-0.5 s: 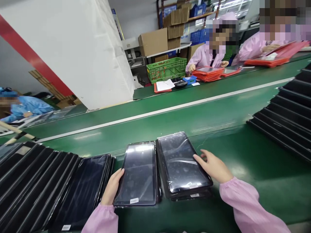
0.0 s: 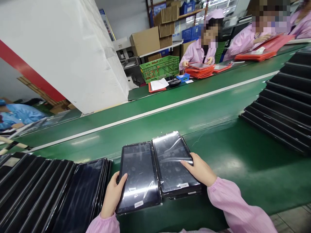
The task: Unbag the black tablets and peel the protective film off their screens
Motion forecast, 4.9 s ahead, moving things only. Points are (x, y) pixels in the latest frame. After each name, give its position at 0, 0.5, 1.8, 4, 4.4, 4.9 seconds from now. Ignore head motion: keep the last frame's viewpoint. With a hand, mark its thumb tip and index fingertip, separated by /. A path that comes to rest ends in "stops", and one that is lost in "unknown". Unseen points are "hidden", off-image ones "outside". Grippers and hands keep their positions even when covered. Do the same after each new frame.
black tablet with gray back: (138, 176) (139, 176) (152, 157) hidden (139, 175) (144, 180)
black tablet: (185, 193) (185, 193) (185, 193) (185, 193) (178, 164) (178, 164)
stack of black tablets: (175, 162) (179, 154) (215, 155) (235, 139) (212, 131) (212, 131)
left hand: (127, 172)/(125, 172) (127, 172)/(126, 171) (201, 161)/(182, 147) unknown
right hand: (183, 160)/(186, 157) (187, 151)/(188, 140) (243, 172)/(252, 161) (198, 128)/(198, 124) (183, 145)/(184, 133) (176, 145)/(176, 134)

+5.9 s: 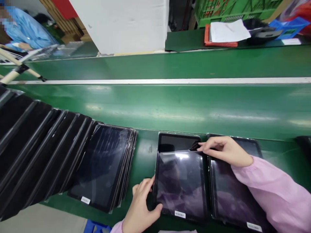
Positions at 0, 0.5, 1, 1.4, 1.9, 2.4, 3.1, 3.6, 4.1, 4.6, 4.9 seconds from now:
black tablet with gray back: (181, 176) (180, 180) (178, 182) (178, 174) (176, 169) (178, 171) (180, 178) (179, 176) (176, 177) (176, 172) (176, 171)
clear protective film: (181, 180) (197, 181) (204, 185) (192, 192) (188, 198) (192, 204) (190, 199) (190, 185) (147, 158) (144, 152) (142, 149)
left hand: (156, 204)/(156, 177) (152, 209)/(155, 181) (152, 198)/(151, 181) (159, 173)/(154, 162) (164, 161)/(158, 153) (164, 161)/(156, 147) (164, 153)/(158, 147) (162, 150)/(157, 142) (162, 151)/(155, 141) (161, 151)/(156, 142) (160, 150)/(158, 142)
right hand: (201, 151)/(203, 152) (224, 160)/(227, 161) (227, 173)/(213, 165) (188, 144)/(183, 134) (187, 136)/(186, 132) (193, 139)/(188, 135) (195, 144)/(190, 132) (189, 145)/(183, 141) (180, 128)/(177, 124) stops

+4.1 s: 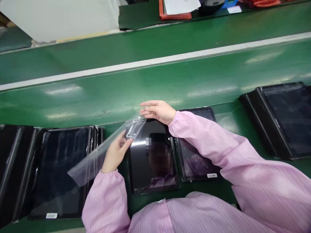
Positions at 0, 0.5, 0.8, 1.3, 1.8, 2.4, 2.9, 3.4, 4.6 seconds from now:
black tablet with gray back: (152, 157) (152, 153) (151, 152) (152, 151) (152, 152) (152, 143) (153, 149) (152, 147) (151, 151)
clear protective film: (109, 149) (104, 142) (104, 139) (114, 138) (121, 136) (139, 146) (146, 129) (145, 133) (150, 151)
left hand: (132, 138)/(127, 130) (131, 137)/(128, 130) (131, 137)/(129, 130) (131, 137)/(127, 128) (131, 136)/(127, 127) (131, 136)/(128, 127) (132, 136)/(128, 127) (131, 136)/(128, 127) (171, 175)/(168, 150)
right hand: (145, 110)/(140, 107) (143, 110)/(138, 110) (143, 108)/(140, 108) (147, 102)/(145, 106) (141, 113)/(134, 101) (142, 186)/(133, 186) (132, 172)/(114, 176) (137, 181)/(128, 183) (215, 117)/(212, 105)

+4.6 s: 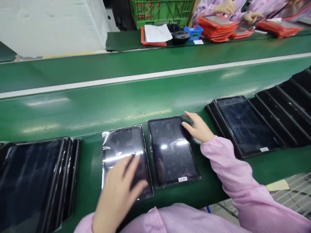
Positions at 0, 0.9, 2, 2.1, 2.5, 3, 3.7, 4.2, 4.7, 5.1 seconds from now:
clear protective film: (173, 150) (174, 147) (162, 148) (162, 148) (158, 150) (176, 151) (180, 150) (188, 148) (188, 145) (193, 145)
left hand: (142, 180)/(138, 155) (166, 182)/(166, 175) (149, 184)/(149, 190) (149, 184)/(149, 191) (148, 187)/(150, 195) (155, 175)/(157, 167) (157, 172)/(152, 157) (160, 171)/(153, 159) (159, 172)/(152, 160) (152, 171)/(152, 163)
right hand: (182, 124)/(181, 114) (181, 122)/(179, 114) (192, 129)/(189, 129) (193, 129)/(189, 130) (189, 133)/(186, 133) (187, 121)/(180, 124) (189, 123)/(190, 130) (193, 123)/(199, 131) (195, 123)/(200, 131) (207, 135)/(212, 141)

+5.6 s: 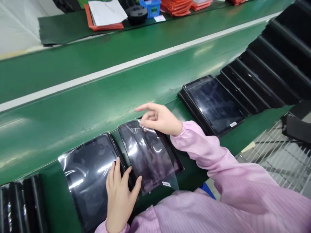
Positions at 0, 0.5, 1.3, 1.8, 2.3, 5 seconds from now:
black tablet with gray back: (91, 180) (91, 180) hidden hidden hidden (141, 134)
black tablet: (151, 155) (152, 152) (102, 188) (97, 195) (83, 183) (152, 131)
clear protective film: (148, 157) (152, 152) (105, 181) (101, 187) (87, 175) hidden
left hand: (137, 176)/(131, 168) (138, 171)/(132, 162) (77, 202)/(77, 192) (68, 204)/(65, 195) (59, 200)/(69, 181) (130, 111)/(142, 113)
right hand: (140, 123)/(136, 111) (162, 135)/(162, 129) (120, 171)/(114, 158) (114, 177)/(115, 165) (118, 164)/(125, 133) (137, 96)/(126, 59)

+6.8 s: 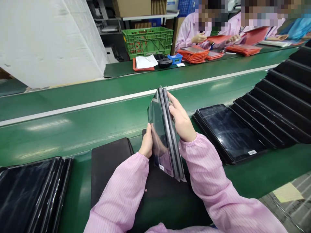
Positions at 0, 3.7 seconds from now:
black tablet with gray back: (161, 135) (165, 183)
black tablet: (173, 133) (175, 183)
left hand: (149, 123)/(158, 127) (146, 119)/(152, 101)
right hand: (169, 105)/(163, 91) (158, 158)/(155, 104)

